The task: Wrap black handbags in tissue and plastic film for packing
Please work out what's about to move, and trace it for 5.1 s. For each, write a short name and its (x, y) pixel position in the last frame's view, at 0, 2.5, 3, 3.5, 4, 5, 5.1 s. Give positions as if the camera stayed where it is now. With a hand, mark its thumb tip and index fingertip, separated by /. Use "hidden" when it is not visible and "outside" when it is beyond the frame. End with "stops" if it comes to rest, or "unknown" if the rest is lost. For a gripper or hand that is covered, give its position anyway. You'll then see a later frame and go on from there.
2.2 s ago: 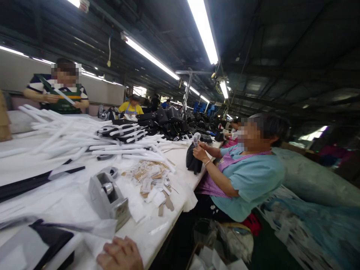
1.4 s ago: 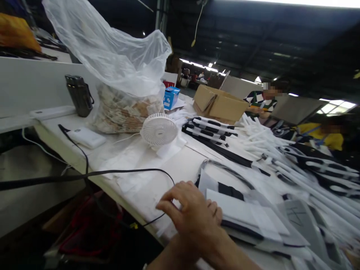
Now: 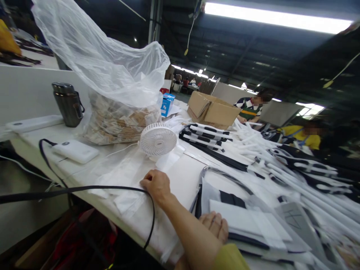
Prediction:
black handbag with foam and tissue padding: (242, 221) (248, 187) (260, 214) (259, 223) (270, 225) stops
white tissue strip: (151, 171) (215, 244) (209, 247) (231, 254) (224, 180) (230, 215) (229, 218)
left hand: (225, 233)/(225, 221) (212, 194)/(214, 182) (209, 208)/(215, 196) (210, 221)/(230, 219) (221, 229)/(234, 224) (223, 225)/(237, 223) (224, 227)/(235, 223)
right hand: (142, 181)/(144, 181) (240, 191)/(232, 186) (210, 237)/(213, 210) (257, 203)/(252, 199) (219, 176)/(224, 177) (239, 216)/(232, 212) (241, 224)/(230, 218)

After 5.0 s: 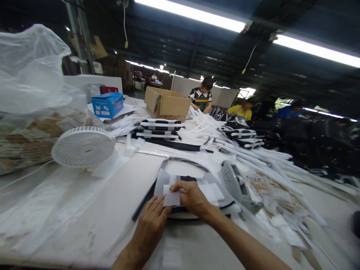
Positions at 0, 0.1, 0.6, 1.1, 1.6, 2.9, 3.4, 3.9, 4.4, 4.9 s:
black handbag with foam and tissue padding: (190, 195) (190, 195) (197, 200) (196, 200) (193, 202) (193, 202) (195, 201) (193, 198) (192, 197) (192, 195)
white tissue strip: (172, 197) (173, 200) (173, 211) (172, 210) (172, 246) (171, 266) outside (179, 250) (179, 217) (181, 210)
left hand: (161, 210)/(174, 202) (163, 211)/(174, 203) (163, 214)/(172, 198) (167, 217)/(173, 204) (165, 224)/(174, 206) (166, 217)/(174, 213) (169, 218)/(176, 218) (167, 221)/(176, 217) (167, 226)/(175, 206) (172, 217)/(175, 217)
right hand: (178, 194)/(171, 194) (181, 201)/(171, 200) (178, 213)/(170, 212) (173, 223)/(169, 219) (174, 216)/(174, 217) (180, 254)/(174, 241) outside (188, 243)/(170, 246) (184, 215)/(172, 213) (186, 213)/(176, 209)

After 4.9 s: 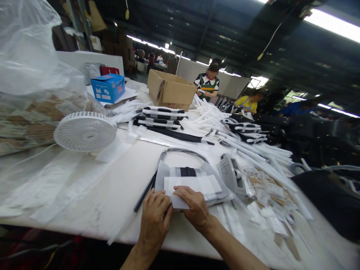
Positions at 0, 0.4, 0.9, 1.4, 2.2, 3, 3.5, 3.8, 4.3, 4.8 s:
black handbag with foam and tissue padding: (190, 185) (191, 187) (191, 186) (191, 186) (185, 187) stops
white tissue strip: (179, 199) (174, 195) (175, 193) (176, 183) (166, 176) stops
left hand: (170, 203)/(173, 203) (170, 199)/(170, 204) (172, 193)/(171, 196) (184, 208)/(185, 195) (174, 200)/(176, 190) (173, 198)/(175, 192) (173, 201)/(176, 191) (172, 202)/(176, 194) (174, 203)/(176, 192) (174, 199)/(175, 191)
right hand: (183, 200)/(174, 196) (176, 188)/(175, 190) (178, 184)/(179, 186) (179, 184)/(179, 185) (215, 181)/(214, 183) (174, 173)/(169, 171) (259, 185)/(257, 192) (247, 183)/(246, 188) (264, 200)/(267, 205) (260, 204)/(261, 210)

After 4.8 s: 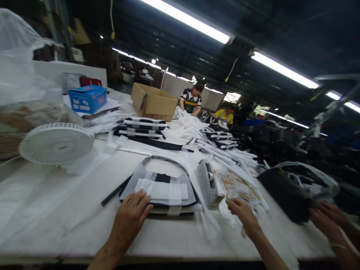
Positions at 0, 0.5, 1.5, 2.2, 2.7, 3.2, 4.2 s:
left hand: (149, 205)/(151, 198) (148, 204)/(151, 198) (149, 198)/(150, 194) (153, 185)/(154, 172) (157, 188)/(159, 171) (153, 204)/(158, 185) (172, 198)/(170, 204)
right hand: (225, 199)/(226, 204) (148, 189)/(150, 187) (174, 172)/(175, 168) (174, 199)/(175, 181) (171, 206)/(172, 181) (178, 213)/(180, 188) (192, 201)/(190, 201)

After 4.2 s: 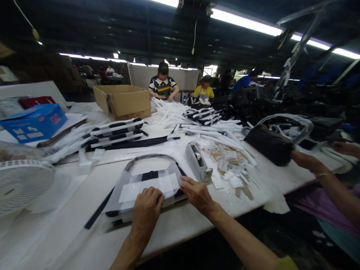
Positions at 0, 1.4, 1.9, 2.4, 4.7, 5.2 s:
black handbag with foam and tissue padding: (147, 192) (144, 191) (145, 192) (148, 193) (122, 241) (122, 241)
brown hang tag with string and white label: hidden hidden hidden hidden (226, 163) (232, 157)
left hand: (161, 194)/(160, 199) (132, 177)/(134, 178) unknown
right hand: (181, 188)/(180, 189) (162, 165)/(163, 169) unknown

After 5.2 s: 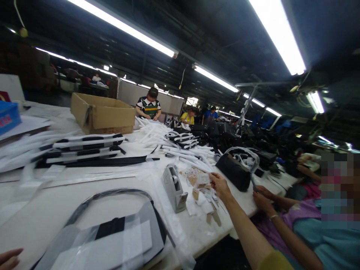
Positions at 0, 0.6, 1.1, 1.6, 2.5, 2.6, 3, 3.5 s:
brown hang tag with string and white label: (205, 180) (198, 184) (178, 225) (167, 231) (158, 248) (155, 245) (154, 240) (164, 236)
right hand: (208, 173)/(209, 175) (203, 171)/(207, 172) (191, 187)/(182, 203) (197, 196)/(192, 205) (192, 203)/(191, 216) (194, 200)/(196, 213) (192, 202)/(188, 209) (190, 205)/(186, 209)

